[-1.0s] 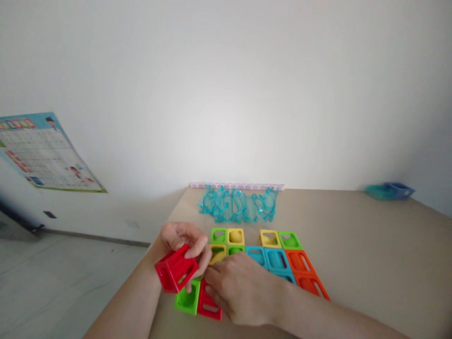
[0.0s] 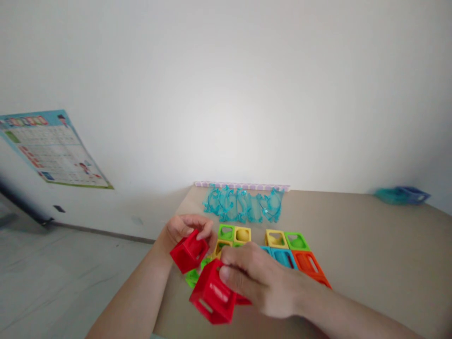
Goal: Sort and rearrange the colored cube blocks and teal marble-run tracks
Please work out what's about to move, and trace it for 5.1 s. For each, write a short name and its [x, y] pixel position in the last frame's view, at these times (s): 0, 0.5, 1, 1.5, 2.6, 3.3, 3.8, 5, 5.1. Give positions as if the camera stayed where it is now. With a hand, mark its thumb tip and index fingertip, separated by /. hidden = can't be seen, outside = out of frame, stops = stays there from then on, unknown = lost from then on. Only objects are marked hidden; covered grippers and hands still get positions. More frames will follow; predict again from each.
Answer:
red cube block: [189, 251] [218, 207] [222, 206] [222, 208] [222, 211] [223, 214] [211, 205] [209, 201] [205, 199]
red cube block: [214, 293] [242, 207] [237, 219] [242, 214] [244, 217] [243, 219] [231, 206] [229, 198] [222, 195]
red cube block: [242, 299] [242, 299] [242, 299] [242, 299] [242, 299] [242, 299] [242, 299] [230, 225] [243, 199]
left hand: [192, 231]/[196, 237] [210, 202]/[214, 197] [218, 203]/[218, 192] [229, 220]/[224, 195] [230, 226]/[226, 201] [231, 231]/[229, 203] [221, 210]/[222, 198] [220, 204]/[218, 194] [215, 200]/[212, 188]
right hand: [221, 274]/[237, 286] [252, 202]/[250, 211] [240, 220]/[246, 223] [242, 218]/[243, 207] [233, 225]/[239, 210] [234, 227]/[238, 213] [238, 249]/[247, 249] [242, 228]/[243, 229] [255, 203]/[253, 206]

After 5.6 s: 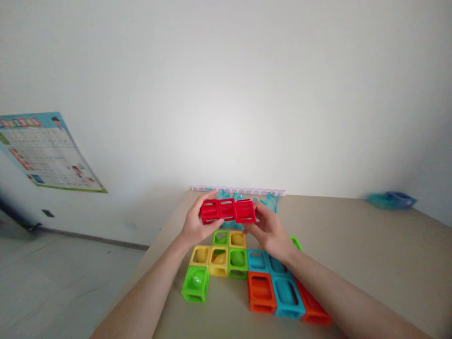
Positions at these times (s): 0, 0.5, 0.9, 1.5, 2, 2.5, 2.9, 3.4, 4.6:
red cube block: [210, 211] [211, 216] [211, 217] [210, 217] [210, 214] [210, 213] [212, 209] [211, 209] [347, 236]
red cube block: [227, 210] [229, 212] [230, 214] [230, 218] [230, 217] [230, 216] [230, 212] [230, 212] [370, 242]
red cube block: [245, 212] [248, 211] [250, 212] [249, 218] [251, 220] [251, 218] [249, 214] [250, 215] hidden
left hand: [222, 220]/[216, 195] [223, 224]/[220, 203] [224, 226]/[220, 205] [218, 221]/[219, 210] [221, 231]/[219, 205] [222, 226]/[218, 206] [223, 220]/[219, 203] [223, 220]/[217, 202] [226, 240]/[226, 244]
right hand: [243, 220]/[242, 215] [245, 213]/[241, 208] [242, 224]/[250, 198] [239, 226]/[247, 208] [237, 229]/[242, 212] [238, 228]/[240, 210] [240, 222]/[245, 203] [238, 226]/[243, 203] [386, 252]/[358, 229]

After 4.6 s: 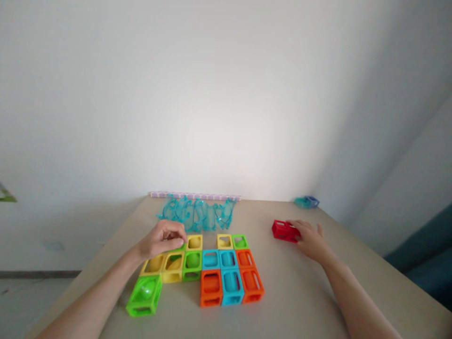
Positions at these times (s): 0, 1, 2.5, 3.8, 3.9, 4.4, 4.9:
joined pair of orange cube blocks: [249, 274] [249, 274] [249, 274] [234, 270] [234, 270] [219, 273] [222, 272]
left hand: [183, 244]/[184, 247] [181, 230]/[180, 236] [188, 257]/[196, 249] [184, 267]/[194, 257] [183, 265]/[193, 256] [206, 289]/[225, 245] [204, 289]/[222, 244]
right hand: [301, 238]/[287, 223] [189, 253]/[187, 235] [239, 254]/[245, 253] [232, 256]/[241, 273] [232, 257]/[240, 273] [216, 255]/[227, 276] [218, 257]/[228, 277]

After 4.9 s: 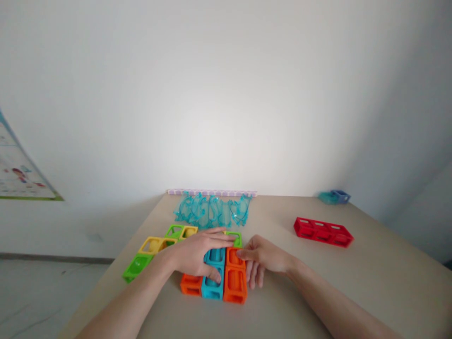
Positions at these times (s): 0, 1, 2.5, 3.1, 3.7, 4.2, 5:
joined pair of orange cube blocks: [236, 274] [230, 235] [213, 221] [213, 221] [203, 213] [199, 218] [206, 227]
orange cube block: [192, 282] [192, 282] [188, 278] [187, 284] [236, 223] [245, 218] [240, 224]
left hand: [220, 286]/[237, 242] [222, 242]/[225, 225] [214, 220]/[212, 218] [214, 220]/[211, 218] [199, 211]/[202, 209] [204, 230]/[190, 212] [206, 242]/[198, 220]
right hand: [233, 255]/[245, 276] [249, 223]/[229, 234] [188, 286]/[192, 285] [196, 281]/[194, 290] [247, 229]/[246, 228] [246, 226]/[253, 219] [245, 231]/[244, 225]

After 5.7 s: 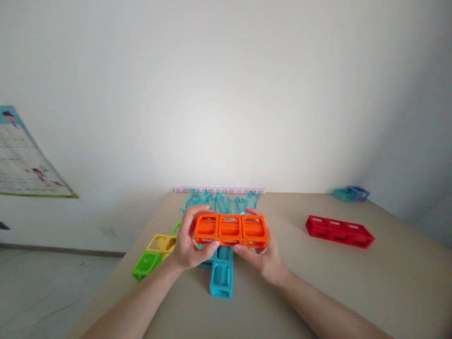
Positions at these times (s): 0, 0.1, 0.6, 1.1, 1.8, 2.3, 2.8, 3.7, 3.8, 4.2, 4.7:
joined pair of orange cube blocks: [218, 229] [219, 228] [215, 236] [216, 238] [217, 228] [216, 229] [221, 229] [211, 228] [212, 231] [213, 233] [213, 235]
orange cube block: [255, 231] [255, 229] [252, 241] [253, 239] [251, 231] [251, 232] [245, 221] [246, 222] [248, 228] [250, 234] [251, 236]
left hand: [216, 242]/[207, 210] [216, 241]/[211, 214] [219, 252]/[218, 220] [222, 253]/[220, 226] [216, 242]/[206, 206] [215, 242]/[210, 212] [222, 238]/[220, 233] [214, 242]/[207, 229] [214, 244]/[207, 230] [214, 247]/[208, 231] [213, 248]/[206, 231]
right hand: [236, 245]/[248, 212] [237, 245]/[248, 214] [236, 253]/[247, 228] [237, 251]/[247, 221] [238, 245]/[251, 219] [238, 245]/[251, 220] [238, 234]/[239, 212] [241, 238]/[255, 209] [241, 241]/[252, 212] [238, 247]/[250, 221] [238, 251]/[250, 223]

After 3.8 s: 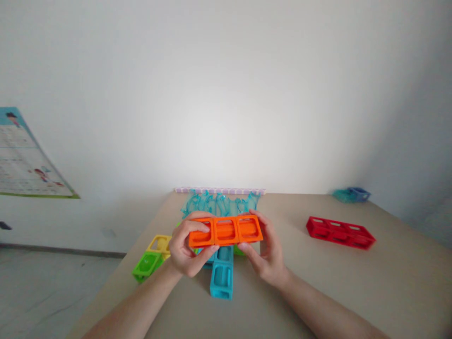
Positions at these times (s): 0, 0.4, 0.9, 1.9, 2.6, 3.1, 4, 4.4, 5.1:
joined pair of orange cube blocks: [213, 232] [213, 234] [213, 236] [217, 231] [219, 237] [317, 250] [346, 258] stops
orange cube block: [249, 229] [250, 235] [251, 237] [247, 224] hidden hidden [389, 264] stops
left hand: [214, 245]/[208, 231] [215, 248]/[208, 232] [214, 249]/[207, 232] [219, 244]/[212, 225] [226, 250]/[222, 223] [220, 238]/[223, 216] [218, 237]/[221, 221] [218, 236]/[221, 221] [214, 224]/[217, 226]
right hand: [241, 242]/[252, 213] [239, 248]/[250, 222] [238, 252]/[250, 224] [239, 238]/[244, 211] [239, 243]/[224, 222] [337, 255]/[313, 236] [331, 243]/[321, 224] [327, 239]/[325, 221] [236, 241]/[230, 240]

